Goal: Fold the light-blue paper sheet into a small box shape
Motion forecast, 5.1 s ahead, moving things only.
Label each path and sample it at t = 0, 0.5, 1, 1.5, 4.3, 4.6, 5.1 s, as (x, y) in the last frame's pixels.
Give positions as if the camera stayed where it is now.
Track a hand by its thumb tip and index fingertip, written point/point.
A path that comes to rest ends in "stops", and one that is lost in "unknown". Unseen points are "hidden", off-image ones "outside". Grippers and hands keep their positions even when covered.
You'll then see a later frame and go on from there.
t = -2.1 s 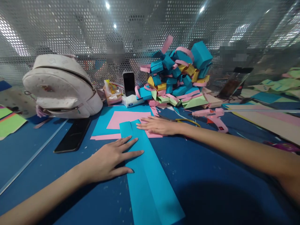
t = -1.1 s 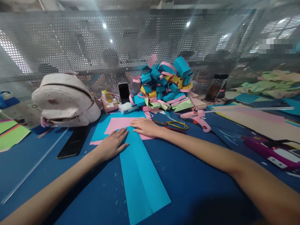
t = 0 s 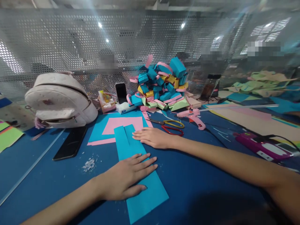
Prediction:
light-blue paper sheet: (136, 166) (138, 168) (139, 173) (137, 169) (137, 162) stops
left hand: (147, 190)/(161, 166) (136, 163)/(144, 150) (136, 164)/(145, 151) (150, 223)/(162, 187) unknown
right hand: (140, 141)/(132, 139) (162, 173)/(146, 167) (185, 207)/(162, 197) (183, 208)/(161, 195) (155, 199)/(159, 200) (154, 202)/(161, 197) (167, 178)/(155, 172)

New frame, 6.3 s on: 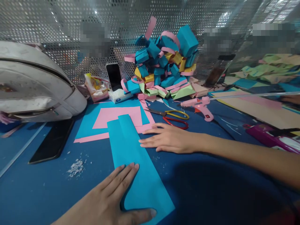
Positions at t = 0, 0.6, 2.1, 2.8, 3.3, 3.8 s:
light-blue paper sheet: (135, 165) (134, 166) (133, 170) (131, 172) stops
left hand: outside/(161, 211) outside/(158, 208) outside/(160, 215) outside outside outside
right hand: (156, 151)/(140, 146) (141, 129)/(131, 127) (121, 136)/(113, 126) (129, 154)/(115, 139) (172, 206)/(143, 182) (147, 145)/(132, 138)

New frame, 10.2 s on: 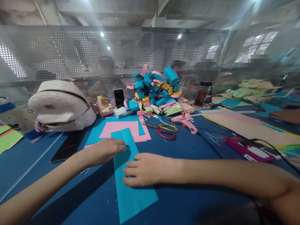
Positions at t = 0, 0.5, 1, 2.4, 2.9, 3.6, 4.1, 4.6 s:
light-blue paper sheet: (131, 171) (130, 170) (129, 167) (140, 168) (140, 164) (139, 162) (138, 159) (140, 158)
left hand: (119, 150)/(127, 152) (115, 155)/(123, 160) (116, 154)/(126, 150) (119, 157)/(129, 162) (111, 162)/(111, 166) (118, 180)/(114, 193) (112, 155)/(113, 145) (141, 210)/(150, 173)
right hand: (132, 177)/(129, 180) (128, 172)/(129, 174) (134, 163)/(134, 163) (149, 153)/(148, 154) (161, 153)/(158, 155) (165, 162)/(173, 166) (159, 155)/(173, 155) (158, 149)/(157, 138)

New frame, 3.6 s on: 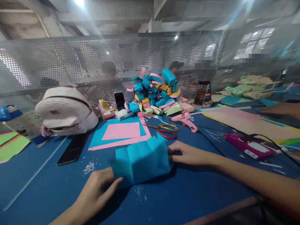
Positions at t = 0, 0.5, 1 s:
left hand: (122, 178)/(118, 191) (115, 155)/(115, 145) (144, 207)/(152, 170)
right hand: (166, 159)/(174, 163) (161, 154)/(174, 153) (160, 147)/(158, 138)

